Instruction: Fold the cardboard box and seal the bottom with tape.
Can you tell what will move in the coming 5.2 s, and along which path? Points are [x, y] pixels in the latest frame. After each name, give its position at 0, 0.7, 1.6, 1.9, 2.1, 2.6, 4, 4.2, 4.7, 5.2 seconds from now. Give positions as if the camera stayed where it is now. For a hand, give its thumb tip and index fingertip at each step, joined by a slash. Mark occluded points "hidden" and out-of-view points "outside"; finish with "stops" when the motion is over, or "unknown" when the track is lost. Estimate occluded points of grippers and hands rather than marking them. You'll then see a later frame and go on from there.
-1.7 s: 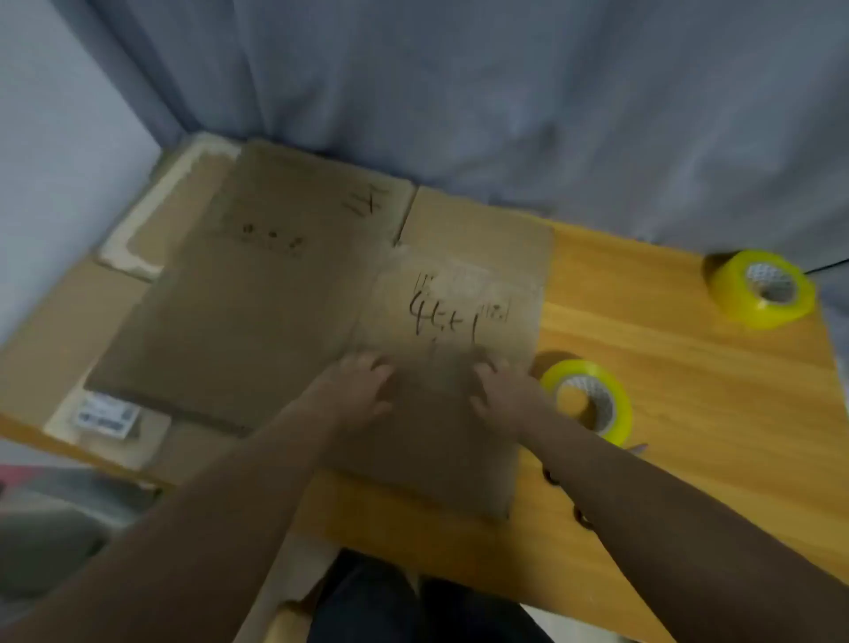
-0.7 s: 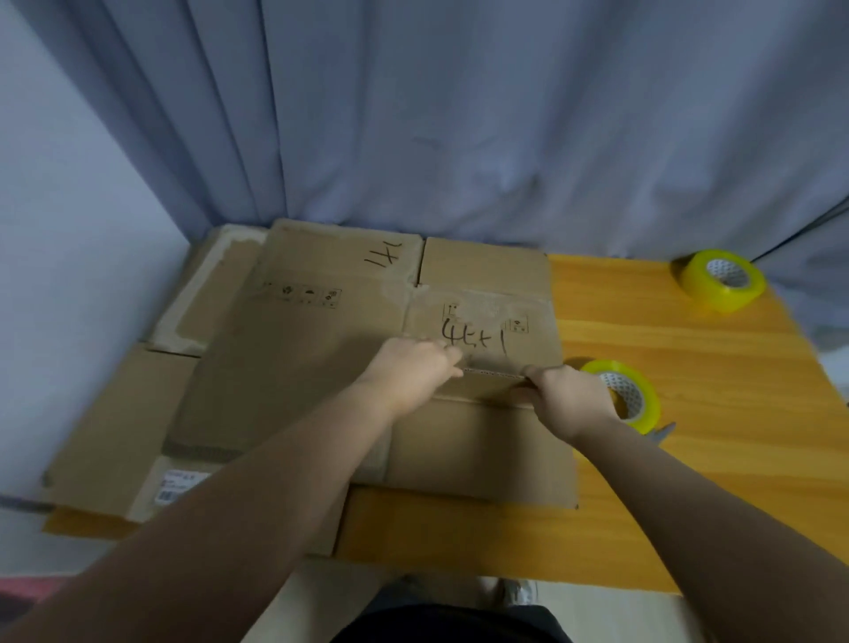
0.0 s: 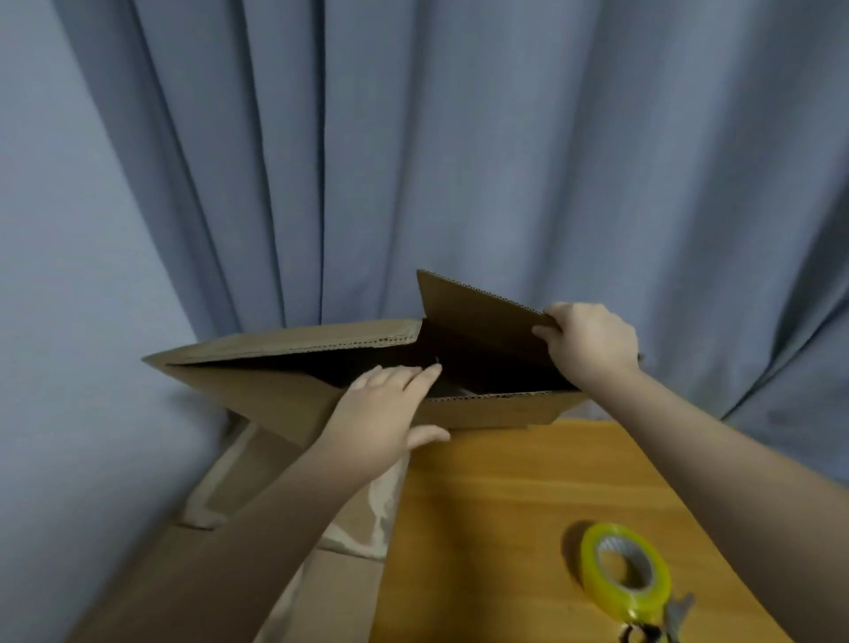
brown cardboard box: [398, 365] [503, 379] [511, 431] [506, 460] [502, 446] [475, 465] [541, 454] [536, 449] [498, 430] [486, 422]
left hand: [451, 421]/[442, 355] [448, 288]/[482, 289] [424, 371]/[415, 341] [435, 425]/[448, 405] [411, 378]/[425, 367] [496, 525]/[485, 505] [459, 455]/[447, 460] [450, 422]/[434, 429] [467, 489]/[469, 441] [403, 414]/[389, 353]
right hand: [542, 316]/[554, 329] [630, 284]/[622, 283] [642, 375]/[644, 365] [622, 449]/[638, 445] [601, 454]/[615, 449] [545, 484]/[539, 513] [684, 429]/[686, 438] [676, 410]/[679, 418] [642, 450]/[677, 398] [469, 424]/[489, 365]

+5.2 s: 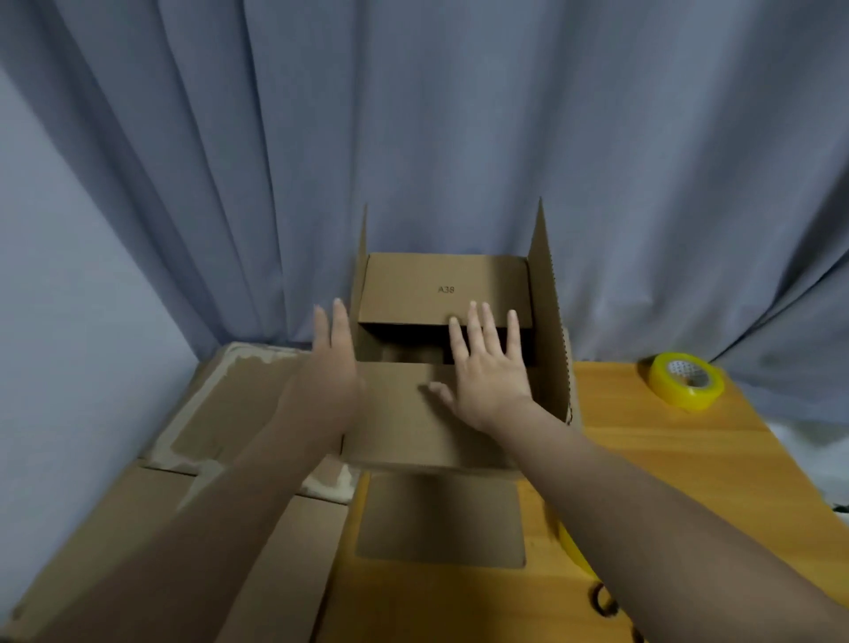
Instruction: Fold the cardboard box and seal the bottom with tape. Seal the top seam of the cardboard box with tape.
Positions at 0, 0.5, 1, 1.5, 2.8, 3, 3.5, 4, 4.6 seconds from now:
brown cardboard box: [444, 371] [447, 366] [450, 366] [459, 375] [394, 433] [405, 417] [455, 421] [496, 411] [530, 406]
yellow tape roll: [576, 546] [576, 546] [576, 546] [576, 546] [576, 546] [576, 546] [576, 546] [713, 502] [733, 435]
left hand: [350, 364]/[332, 295] [405, 392]/[397, 346] [392, 379]/[369, 352] [406, 400]/[365, 365] [369, 487]/[384, 438] [386, 497]/[407, 434] [526, 535]/[526, 448] [637, 503]/[605, 411] [676, 446]/[638, 395]
right hand: [427, 373]/[453, 307] [488, 328]/[484, 298] [494, 394]/[526, 397] [525, 381]/[550, 383] [471, 409]/[470, 388] [482, 402]/[482, 384] [588, 428]/[591, 409] [693, 526]/[713, 503] [749, 476]/[750, 455]

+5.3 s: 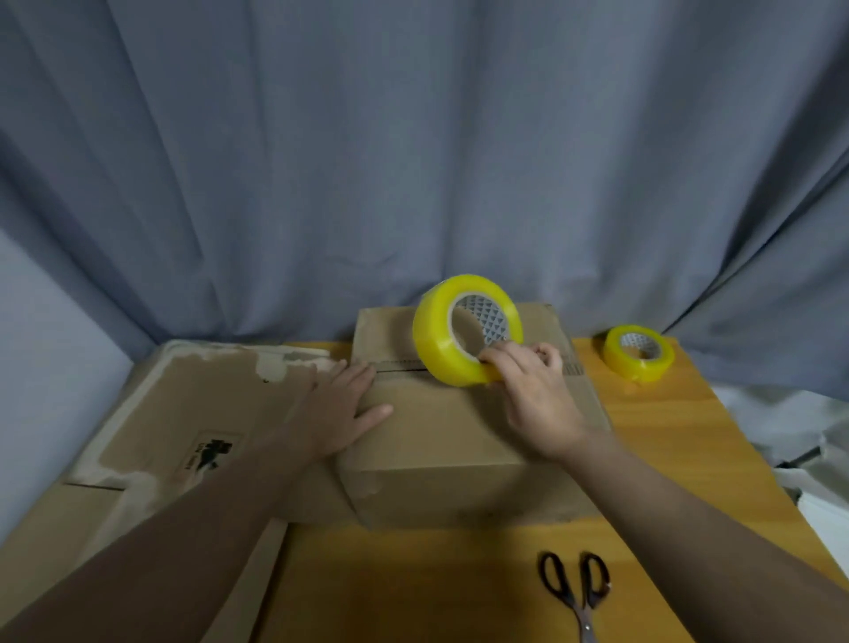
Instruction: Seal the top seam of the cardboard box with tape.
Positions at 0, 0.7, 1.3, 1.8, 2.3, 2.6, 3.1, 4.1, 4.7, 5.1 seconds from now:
brown cardboard box: [464, 418] [463, 414] [463, 414] [463, 414] [463, 414] [463, 414] [463, 414] [475, 399] stops
yellow tape roll: [467, 330] [351, 265] [371, 247] [373, 288] [333, 318] [297, 308] [302, 308] [503, 309] [532, 310] [549, 315]
left hand: [399, 406]/[375, 366] [417, 322]/[403, 273] [393, 280]/[389, 294] [306, 335]/[309, 350] [311, 377]/[317, 381] [327, 383]/[332, 391] [328, 380]/[334, 380] [391, 387]/[361, 348] [455, 388]/[444, 353] [407, 379]/[378, 344]
right hand: [511, 378]/[480, 354] [459, 319]/[487, 290] [471, 310]/[489, 272] [429, 313]/[389, 282] [371, 347]/[362, 312] [365, 327]/[376, 327] [369, 325]/[376, 323] [519, 309]/[478, 306] [536, 340]/[509, 295] [540, 345]/[547, 334]

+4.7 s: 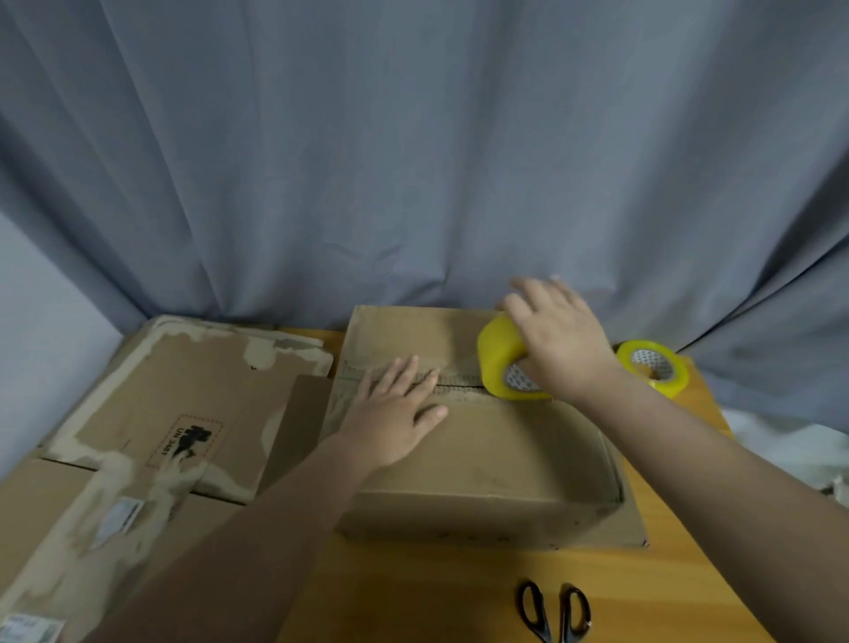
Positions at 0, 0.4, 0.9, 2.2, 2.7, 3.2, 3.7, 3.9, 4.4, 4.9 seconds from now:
brown cardboard box: [471, 424] [468, 424] [452, 424] [458, 418] [458, 423] [469, 428] [475, 420] [469, 419] [457, 419] [453, 431]
yellow tape roll: [523, 358] [537, 350] [523, 351] [575, 345] [601, 368] [600, 359] [666, 418] [647, 422] [631, 423] [627, 430]
left hand: [442, 404]/[435, 363] [388, 393]/[363, 350] [396, 393]/[362, 350] [461, 400]/[421, 338] [554, 442]/[495, 366] [573, 428]/[510, 368] [586, 427]/[551, 376] [577, 420]/[551, 374] [436, 390]/[397, 356] [366, 431]/[282, 448]
right hand: [535, 362]/[510, 309] [540, 367]/[549, 354] [529, 366]/[537, 355] [591, 322]/[537, 307] [584, 343]/[542, 329] [597, 338]/[540, 317] [654, 396]/[582, 381] [639, 398]/[566, 366] [618, 393]/[558, 368] [609, 406]/[561, 370]

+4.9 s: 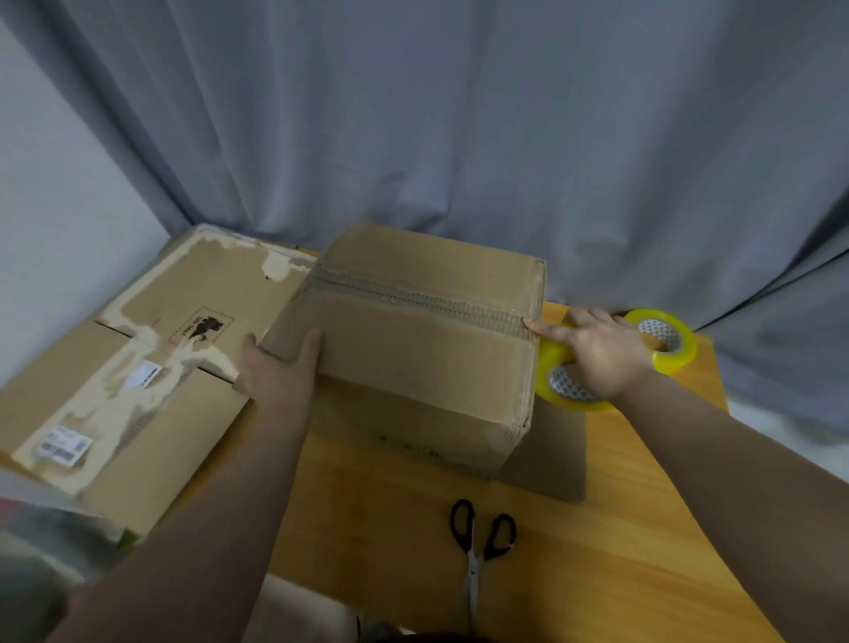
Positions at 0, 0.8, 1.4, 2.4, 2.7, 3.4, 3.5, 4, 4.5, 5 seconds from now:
brown cardboard box: [405, 342] [331, 330] [334, 332] [385, 364] [385, 364] [385, 364] [385, 364] [385, 364] [360, 345] [340, 346]
yellow tape roll: [578, 373] [473, 396] [452, 427] [469, 427] [466, 431] [469, 427] [467, 427] [470, 430] [481, 430] [474, 448]
black-handled scissors: [476, 554] [476, 554] [476, 554] [472, 561] [507, 524] [552, 492] [550, 491] [514, 418] [505, 390] [493, 394]
left hand: [320, 323]/[252, 328] [296, 285]/[239, 259] [417, 384]/[423, 341] [467, 411]/[439, 425] [459, 415]/[431, 426] [465, 413]/[422, 416] [465, 414]/[412, 415] [463, 413]/[426, 414] [408, 415]/[404, 328] [401, 411]/[412, 335]
right hand: [567, 348]/[525, 305] [472, 358]/[443, 310] [438, 421]/[444, 335] [497, 528]/[477, 520] [533, 527]/[521, 520] [571, 509]/[564, 471] [568, 506]/[558, 466] [481, 443]/[498, 409] [475, 413]/[489, 396] [466, 414]/[470, 402]

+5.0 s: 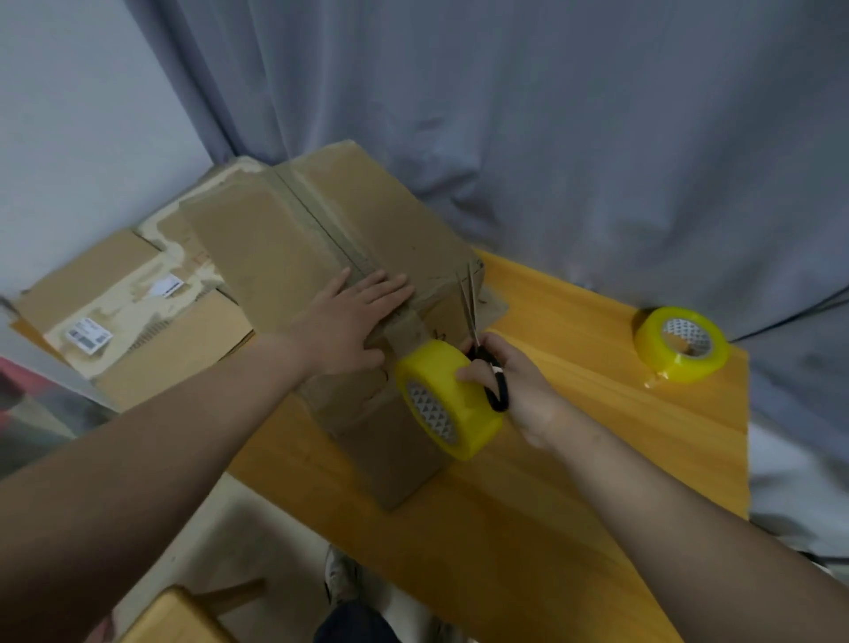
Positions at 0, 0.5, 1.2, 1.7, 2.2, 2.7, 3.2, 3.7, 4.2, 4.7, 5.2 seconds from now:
yellow tape roll: [448, 399] [439, 412] [437, 408] [439, 421] [429, 406] [438, 408] [437, 418] [430, 421] [439, 448] [523, 465] [530, 466]
black-handled scissors: [480, 351] [461, 368] [398, 302] [397, 309] [397, 320] [505, 350] [469, 353] [460, 354] [528, 399] [604, 452] [659, 467]
left hand: [385, 353]/[411, 279] [398, 352]/[401, 335] [427, 362]/[393, 356] [412, 365]/[400, 372] [403, 360]/[389, 364] [412, 370]/[413, 372] [413, 374]/[419, 378] [409, 375]/[414, 376] [434, 397]/[435, 398] [533, 436]/[533, 423] [542, 459]/[538, 420]
right hand: [446, 364]/[454, 354] [436, 382]/[445, 374] [419, 302]/[396, 284] [403, 324]/[391, 298] [419, 332]/[396, 300] [494, 387]/[488, 353] [465, 380]/[474, 359] [466, 382]/[468, 356] [512, 416]/[528, 396] [602, 469]/[610, 433] [540, 429]/[540, 428]

